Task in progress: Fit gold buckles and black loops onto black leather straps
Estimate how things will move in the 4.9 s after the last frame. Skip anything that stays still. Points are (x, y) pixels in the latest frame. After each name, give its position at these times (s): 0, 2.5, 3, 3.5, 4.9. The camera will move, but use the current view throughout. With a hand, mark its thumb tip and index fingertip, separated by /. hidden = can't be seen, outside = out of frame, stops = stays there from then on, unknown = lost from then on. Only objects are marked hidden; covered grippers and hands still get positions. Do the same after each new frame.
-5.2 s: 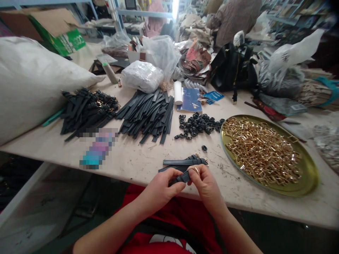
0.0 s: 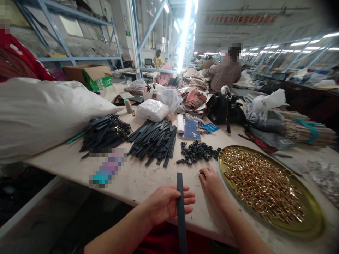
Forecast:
black leather strap: (181, 214) hidden hidden (178, 195) hidden
right hand: (201, 175)/(199, 174) (210, 115)/(198, 118) (244, 6)/(216, 25) (185, 199)/(182, 197) (231, 162)/(229, 164)

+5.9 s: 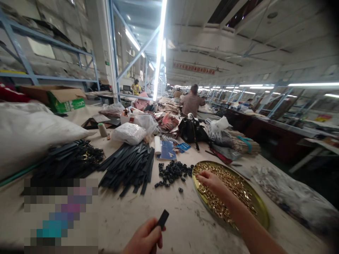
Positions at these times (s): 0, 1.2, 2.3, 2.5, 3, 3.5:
black leather strap: hidden (155, 238) outside (164, 253) (164, 228) (165, 238)
gold buckle: hidden (168, 210) outside outside (166, 231) (165, 248)
right hand: (201, 179)/(200, 182) (166, 215)/(167, 212) outside (171, 240)/outside (171, 216)/(169, 231) (168, 234)/(169, 241)

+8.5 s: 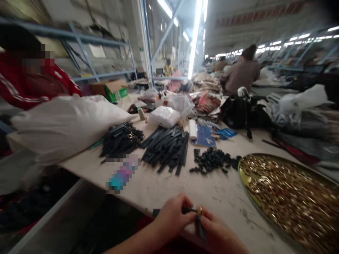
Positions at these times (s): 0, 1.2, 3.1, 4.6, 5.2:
black leather strap: (188, 210) outside (191, 196) stops
black leather strap: hidden hidden (206, 223) (198, 199) (205, 233)
gold buckle: (200, 210) outside hidden hidden (213, 195)
small black loop: hidden hidden hidden (212, 183) (207, 228)
left hand: (197, 220)/(192, 213) outside (203, 237)/(202, 230) (196, 203)/(197, 208) (203, 236)/(200, 247)
right hand: (197, 216)/(199, 222) outside (211, 203)/(209, 202) (213, 183)/(209, 181) (207, 233)/(206, 228)

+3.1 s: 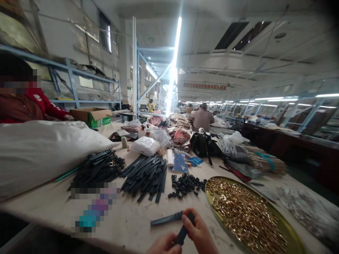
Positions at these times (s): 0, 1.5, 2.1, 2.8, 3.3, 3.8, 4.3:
black leather strap: (182, 235) (175, 215) (180, 241) outside (176, 247) outside (182, 246)
small black loop: hidden (187, 202) (182, 236) (184, 237) (185, 235) (186, 244) hidden
left hand: (180, 250)/(180, 245) (174, 219)/(175, 224) (179, 243)/outside (172, 246)/outside (175, 247)/outside outside (181, 251)/outside
right hand: (184, 213)/(184, 216) (187, 201)/(185, 201) (182, 239)/(181, 238) (184, 230)/(186, 238) (186, 230)/(185, 235) (188, 241)/(187, 242) (184, 241)/(184, 242)

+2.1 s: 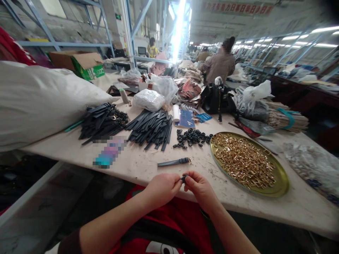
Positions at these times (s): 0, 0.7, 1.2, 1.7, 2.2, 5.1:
black leather strap: (183, 179) (166, 199) (178, 182) (180, 188) (183, 182) hidden
left hand: (182, 181)/(179, 189) (175, 182)/(184, 189) (178, 183)/(178, 189) (179, 191)/(177, 199) (183, 186)/(185, 193) unknown
right hand: (185, 178)/(183, 177) (186, 172)/(187, 177) (188, 172)/(187, 175) (190, 179)/(189, 179) (187, 179)/(186, 180) unknown

